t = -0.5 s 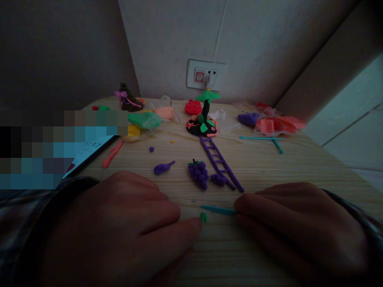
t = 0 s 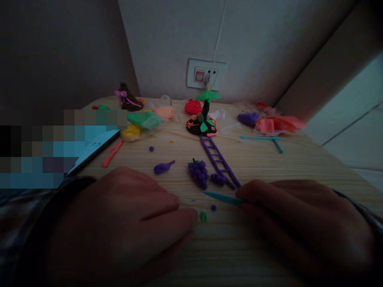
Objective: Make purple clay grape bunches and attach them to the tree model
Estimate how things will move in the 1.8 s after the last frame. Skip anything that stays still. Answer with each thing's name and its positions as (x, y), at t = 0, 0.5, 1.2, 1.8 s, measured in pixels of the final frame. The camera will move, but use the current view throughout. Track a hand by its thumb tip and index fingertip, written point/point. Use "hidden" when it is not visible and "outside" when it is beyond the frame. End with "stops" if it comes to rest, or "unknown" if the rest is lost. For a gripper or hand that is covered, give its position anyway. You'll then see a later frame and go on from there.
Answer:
teal plastic clay knife: (227, 199) (226, 199) (239, 204) (248, 190)
small green clay piece: (203, 216) (205, 228) (213, 217) (212, 222)
left hand: (188, 214)/(181, 228) (199, 207)/(185, 232) (198, 209)/(194, 225) (194, 213)/(200, 227)
right hand: (251, 197)/(243, 223) (247, 199)/(240, 220) (212, 226)/(214, 221) (220, 203)/(228, 217)

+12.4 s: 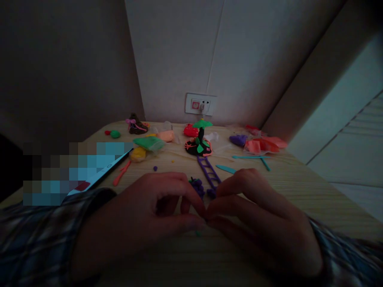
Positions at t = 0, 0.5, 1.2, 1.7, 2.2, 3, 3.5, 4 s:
small purple clay grape bunch: (212, 193) (212, 193) (212, 193) (217, 193) (217, 193) (210, 223) (208, 222) (206, 217)
small purple clay ball: hidden hidden (205, 220) (197, 202) (192, 197) (193, 206) hidden hidden
left hand: (203, 216)/(198, 226) (206, 221)/(193, 223) (203, 221)/(194, 226) (196, 200)/(192, 209) (196, 205)/(184, 200) (196, 213)/(180, 211) (203, 218)/(190, 228) (204, 236)/(192, 235)
right hand: (216, 207)/(206, 216) (213, 219)/(202, 219) (213, 194)/(204, 195) (217, 191)/(212, 189) (221, 193)/(210, 195) (212, 214)/(202, 222) (210, 228)/(201, 216) (227, 229)/(209, 244)

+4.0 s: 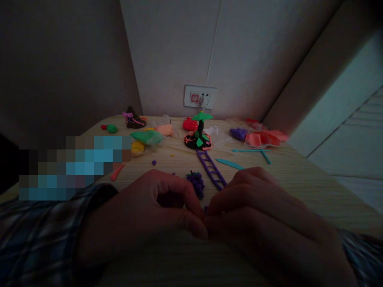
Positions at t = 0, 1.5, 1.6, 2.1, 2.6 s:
small purple clay grape bunch: (206, 210) (210, 215) (211, 215) (212, 215) (216, 206)
left hand: (205, 229)/(192, 228) (202, 198)/(202, 205) (203, 202)/(200, 206) (202, 201)/(198, 209) (197, 192)/(199, 199)
right hand: (230, 223)/(210, 237) (215, 202)/(202, 209) (215, 199)/(203, 210) (215, 203)/(204, 210) (213, 202)/(210, 202)

